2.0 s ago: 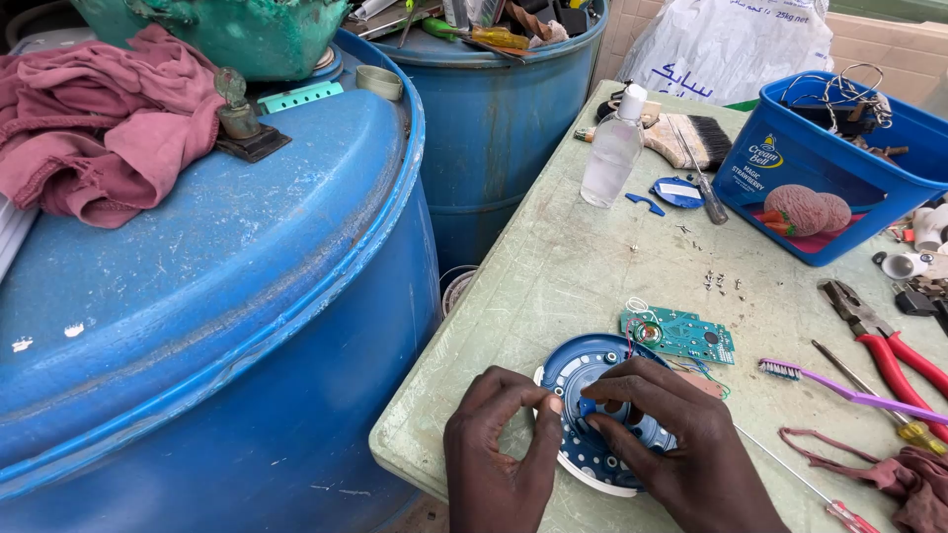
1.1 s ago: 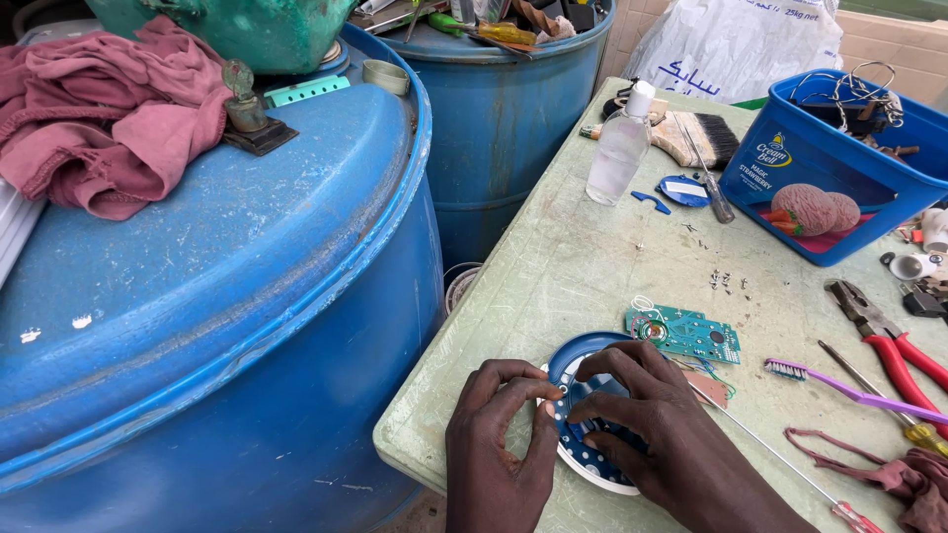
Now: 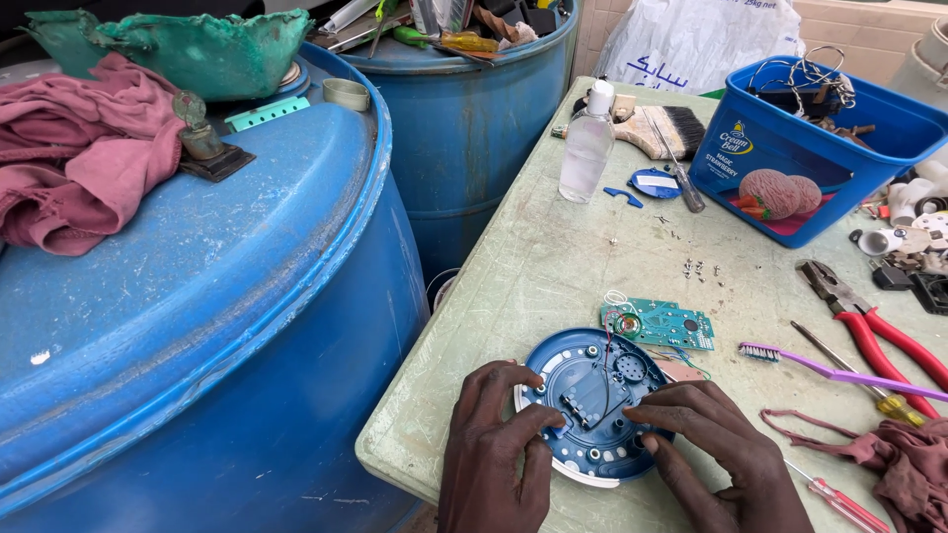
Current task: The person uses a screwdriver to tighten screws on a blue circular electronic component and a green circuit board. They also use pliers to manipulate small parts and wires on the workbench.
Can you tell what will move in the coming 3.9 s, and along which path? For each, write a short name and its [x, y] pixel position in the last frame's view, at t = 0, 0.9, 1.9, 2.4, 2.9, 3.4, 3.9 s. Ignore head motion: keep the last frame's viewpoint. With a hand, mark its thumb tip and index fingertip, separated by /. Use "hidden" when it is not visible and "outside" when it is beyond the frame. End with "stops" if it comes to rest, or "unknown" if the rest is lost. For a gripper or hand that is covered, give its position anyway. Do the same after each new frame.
red-handled long screwdriver: [807, 478] [807, 478] [767, 446] [764, 432] [801, 356] [859, 238] [811, 281]
left hand: [534, 437]/[562, 427] [521, 400]/[535, 371] [512, 412]/[533, 366] [534, 393]/[549, 354] [670, 219]/[682, 209] [609, 226]/[619, 219] [616, 240]/[620, 236]
right hand: [643, 440]/[619, 418] [619, 471]/[616, 468] [823, 468]/[822, 444] [876, 466]/[872, 445] unknown

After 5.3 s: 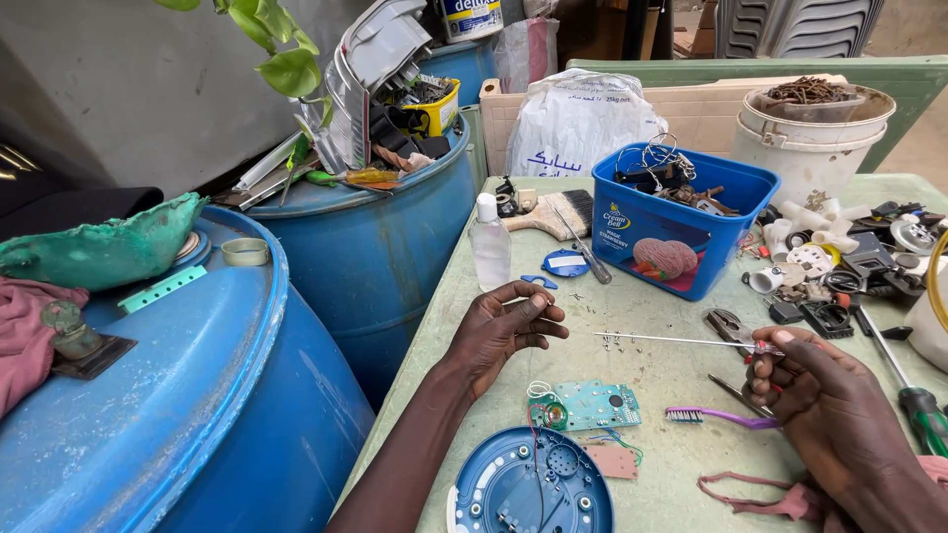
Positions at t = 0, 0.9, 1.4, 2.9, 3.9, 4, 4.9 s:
red-handled long screwdriver: [704, 342] [708, 345] [719, 342] [740, 343] hidden hidden [587, 502]
left hand: [545, 301]/[549, 298] [534, 326]/[541, 322] [535, 327]/[545, 317] [564, 326]/[581, 314] [544, 316]/[563, 309] [547, 318]/[565, 309] [546, 317]/[557, 315]

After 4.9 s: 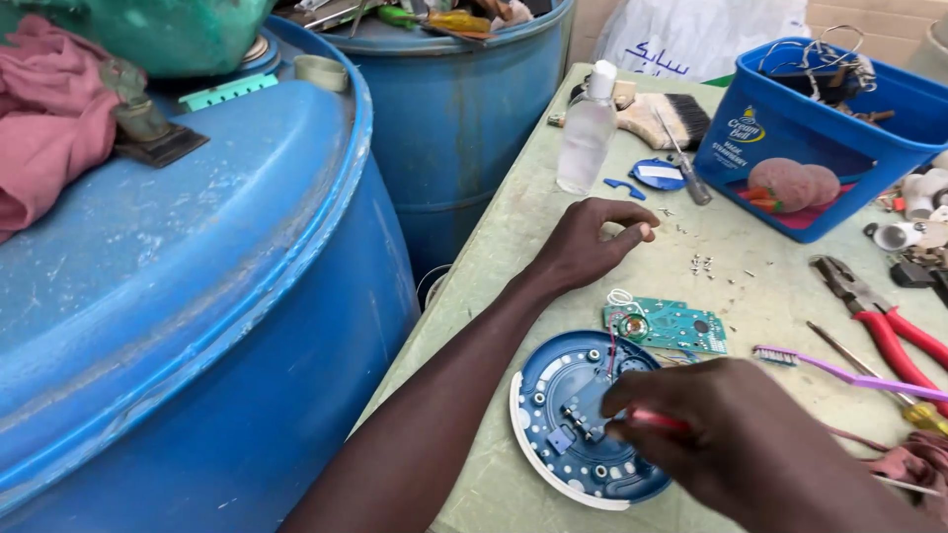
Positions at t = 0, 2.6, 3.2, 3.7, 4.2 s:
red-handled long screwdriver: [674, 425] [630, 489] [660, 438] [867, 257] [804, 294]
right hand: [629, 426]/[607, 422] [722, 494]/[665, 436] [620, 441]/[585, 398] [824, 263]/[813, 265] [780, 291]/[761, 293]

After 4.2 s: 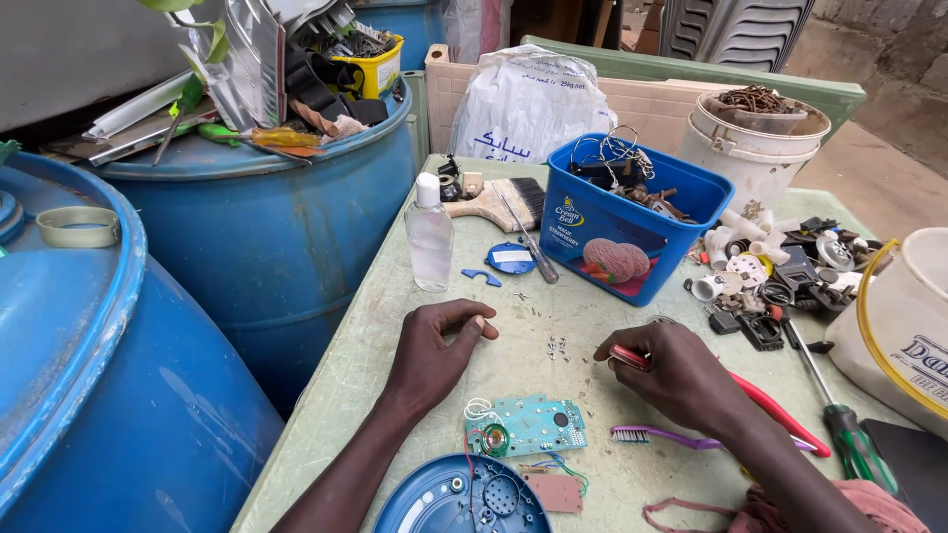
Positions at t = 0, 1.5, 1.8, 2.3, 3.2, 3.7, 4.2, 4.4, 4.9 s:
red-handled long screwdriver: [637, 360] [690, 392] [607, 321] [547, 275] [616, 347] [632, 391] [620, 404] [622, 399] [667, 405]
tiny metal screw: hidden hidden hidden hidden hidden [590, 416] [588, 419] [588, 415] [604, 378]
left hand: [476, 320]/[496, 316] [453, 311]/[472, 303] [451, 315]/[472, 307] [449, 314]/[470, 306] [450, 318]/[471, 312] [453, 316]/[472, 309] [452, 318]/[472, 312] [454, 319]/[473, 313] [536, 368]/[545, 361]
right hand: [618, 361]/[604, 364] [608, 352]/[616, 361] [585, 329]/[584, 331] [535, 286]/[530, 290] [602, 355]/[584, 356] [597, 418]/[604, 423] [593, 420]/[598, 431] [588, 411]/[600, 426] [601, 384]/[600, 383]

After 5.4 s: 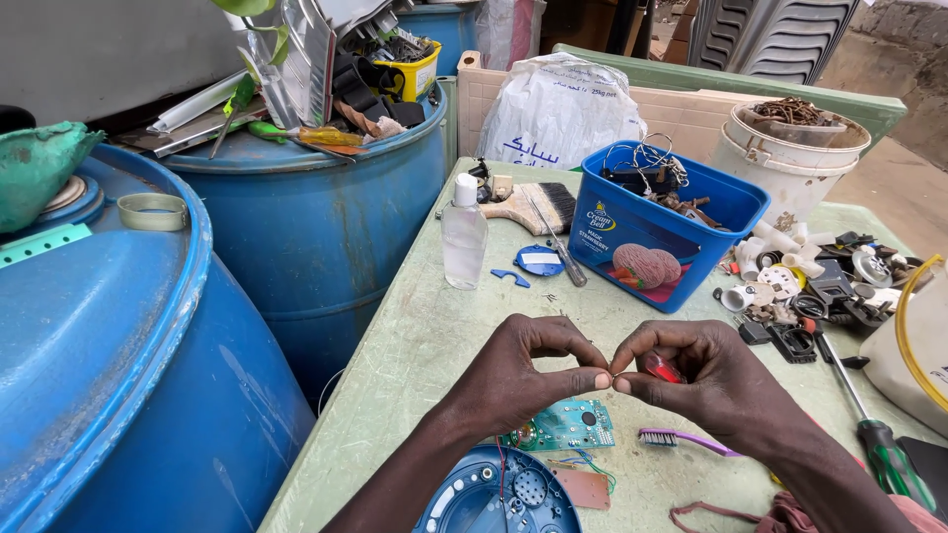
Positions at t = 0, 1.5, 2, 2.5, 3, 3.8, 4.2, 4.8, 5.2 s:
red-handled long screwdriver: [670, 376] [767, 289] [769, 291] [749, 298] [590, 463] [503, 519] [495, 528] [486, 527] outside
tiny metal screw: [612, 379] [588, 335] [588, 337] [580, 343] outside outside outside stops
left hand: [613, 381]/[611, 375] [583, 344]/[583, 341] [583, 340]/[582, 340] [574, 347]/[574, 343] outside outside outside outside outside
right hand: [612, 386]/[611, 379] [889, 240]/[830, 259] [889, 243]/[829, 261] [839, 262]/[790, 268] [610, 414]/[597, 432] [495, 484]/[503, 514] [487, 495]/[502, 531] [474, 505]/[471, 516] outside

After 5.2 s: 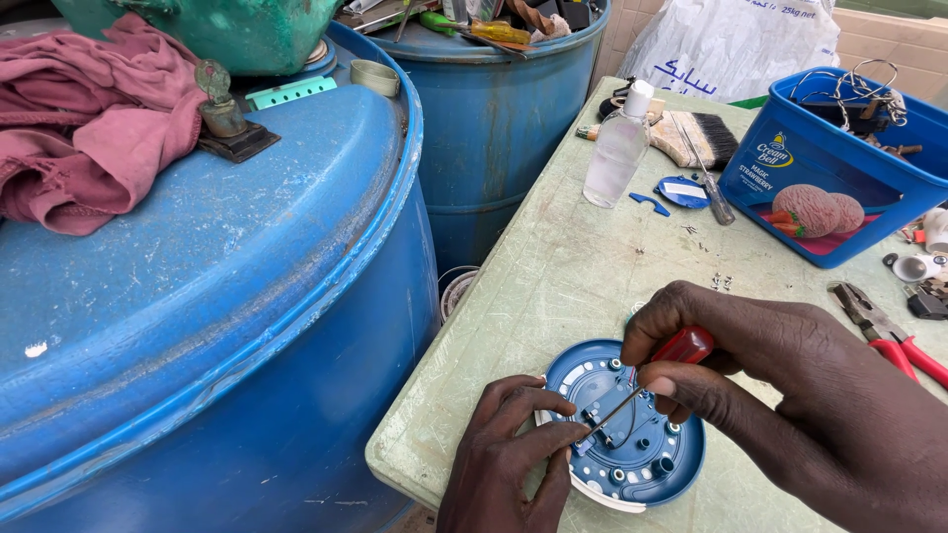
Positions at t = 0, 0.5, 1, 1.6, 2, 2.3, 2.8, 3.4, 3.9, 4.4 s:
red-handled long screwdriver: [644, 385] [642, 362] [648, 372] [646, 379] [655, 376] [656, 391] [650, 378] [654, 389] [649, 401] [646, 419]
tiny metal screw: [587, 434] [592, 433] [593, 435] [592, 438] [593, 436] [592, 438] [589, 436] [594, 449] [593, 453] [585, 454]
left hand: [567, 445]/[590, 429] [600, 437]/[601, 423] [594, 430]/[606, 424] [594, 435]/[604, 426] [591, 432]/[602, 424] [591, 437]/[604, 426] [589, 434]/[601, 424] [587, 469]/[590, 432] [592, 464]/[567, 443] [583, 458]/[570, 433]
right hand: [644, 366]/[625, 377] [634, 356]/[629, 344] [620, 360]/[699, 370] [627, 356]/[708, 393] [682, 348]/[649, 342] [635, 366]/[698, 375] [666, 373]/[642, 339] [646, 378]/[696, 369] [651, 395]/[657, 379] [642, 390]/[651, 391]

